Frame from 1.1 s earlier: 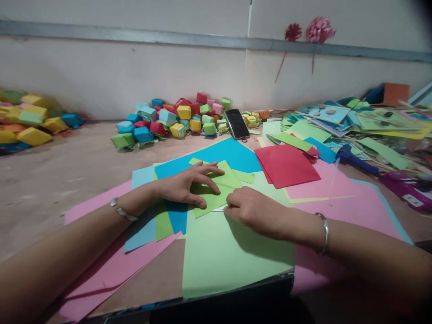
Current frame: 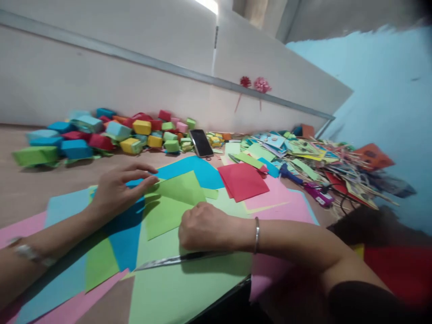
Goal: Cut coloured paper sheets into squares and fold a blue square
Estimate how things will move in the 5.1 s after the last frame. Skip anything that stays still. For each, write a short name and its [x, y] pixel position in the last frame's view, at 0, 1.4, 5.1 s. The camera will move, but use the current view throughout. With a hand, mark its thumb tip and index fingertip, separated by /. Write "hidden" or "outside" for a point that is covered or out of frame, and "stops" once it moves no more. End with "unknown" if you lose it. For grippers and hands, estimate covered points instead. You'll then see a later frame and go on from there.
folded green paper square: [174, 202] [249, 177] [252, 177]
pink paper sheet: [280, 225] [280, 225] [331, 220]
green paper strip: [209, 193] [191, 191] [269, 156]
left hand: [157, 177]/[156, 182] [167, 189]/[166, 187] [159, 184]/[159, 181]
right hand: [190, 227]/[194, 235] [234, 194]/[234, 194] [385, 211]/[391, 211]

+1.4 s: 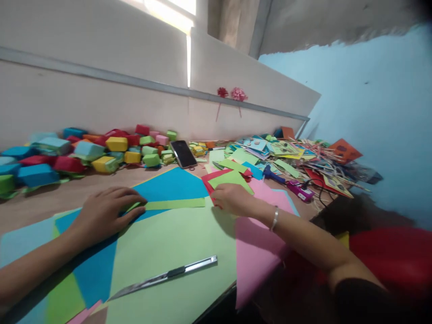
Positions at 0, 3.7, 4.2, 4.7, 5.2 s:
pink paper sheet: [263, 229] [309, 214] [123, 222] [158, 213] [143, 215]
green paper strip: [172, 204] [251, 160] stops
left hand: [146, 206]/[145, 204] [137, 201]/[139, 198] [91, 172]/[131, 189] [128, 188]/[124, 189] [125, 188]/[117, 194]
right hand: [218, 201]/[217, 201] [346, 199]/[351, 198] [197, 164]/[206, 161] [190, 186]/[192, 181] [195, 185]/[181, 168]

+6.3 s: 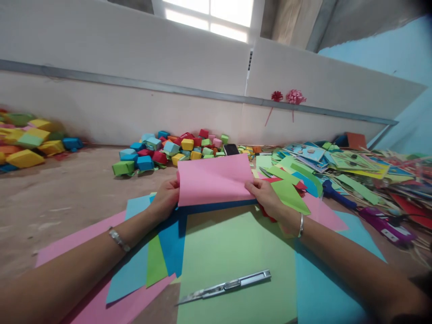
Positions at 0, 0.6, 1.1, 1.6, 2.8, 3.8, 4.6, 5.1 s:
pink paper sheet: [215, 180] [215, 192] [223, 207] [227, 209] [218, 210] [217, 218] stops
left hand: [200, 190]/[197, 183] [192, 177]/[187, 179] [202, 189]/[198, 186] [202, 184]/[198, 183] [195, 190]/[195, 193] [226, 197]/[229, 199] [225, 210]/[232, 198] [224, 210]/[233, 198]
right hand: [244, 182]/[250, 190] [245, 190]/[250, 192] [254, 175]/[257, 182] [254, 175]/[256, 182] [247, 187]/[244, 191] [238, 193]/[237, 196] [231, 244]/[227, 229] [244, 236]/[238, 237]

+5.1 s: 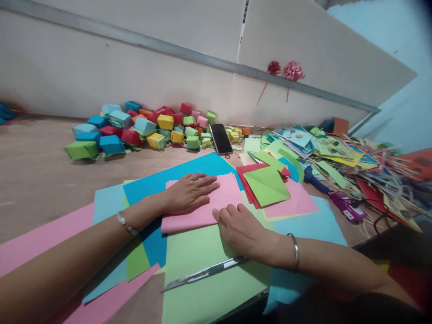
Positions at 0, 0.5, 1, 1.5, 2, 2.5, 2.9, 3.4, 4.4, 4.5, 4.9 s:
right hand: [228, 223]/[223, 223] [241, 222]/[238, 227] [236, 226]/[235, 229] [237, 225]/[236, 230] [238, 226]/[236, 231] [238, 225]/[236, 230] [240, 231]/[238, 232] [242, 231]/[239, 234] [251, 230]/[248, 232] [245, 230]/[239, 229] [245, 228]/[243, 236]

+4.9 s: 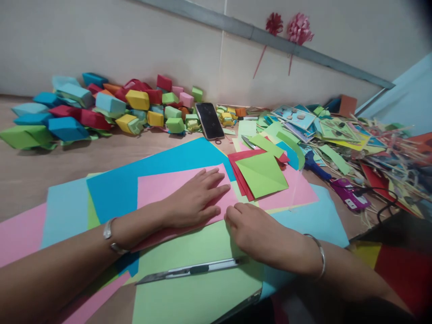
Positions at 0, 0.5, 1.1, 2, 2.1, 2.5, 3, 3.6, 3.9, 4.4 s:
pink paper sheet: [184, 205] [186, 205] [189, 201] [187, 203] [188, 202] [194, 204] [194, 180] [188, 160] [199, 149] [199, 138]
left hand: [224, 213]/[230, 188] [209, 234]/[224, 181] [130, 261]/[162, 183] [165, 190]/[168, 178] [165, 192]/[170, 174] [164, 192]/[170, 173] [165, 166]/[162, 163] [145, 134]/[152, 138] [139, 137]/[143, 134] [125, 125]/[130, 127]
right hand: [236, 224]/[234, 231] [231, 218]/[235, 226] [231, 216]/[235, 226] [238, 220]/[235, 227] [238, 216]/[236, 223] [212, 178]/[209, 166] [225, 156]/[225, 160] [225, 143]/[237, 155] [228, 140]/[240, 148] [233, 140]/[238, 151]

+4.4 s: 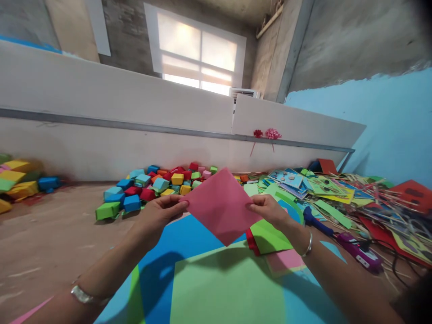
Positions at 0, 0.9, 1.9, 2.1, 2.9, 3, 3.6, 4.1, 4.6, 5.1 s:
pink paper sheet: [223, 205] [208, 232] [209, 248] [207, 245] [212, 253] stops
left hand: [194, 203]/[186, 202] [185, 204]/[185, 182] [202, 289]/[211, 294] [200, 282]/[206, 283] [174, 282]/[170, 298] [175, 282]/[169, 300] [175, 280]/[168, 303] [175, 279]/[165, 305] [174, 280]/[165, 305] [169, 288]/[165, 306]
right hand: [243, 204]/[247, 211] [222, 179]/[220, 190] [227, 271]/[218, 265] [224, 268]/[217, 279] [220, 245]/[227, 245] [219, 246]/[227, 247] [223, 245]/[230, 253] [223, 246]/[231, 253] [222, 244]/[230, 250] [223, 247]/[229, 253]

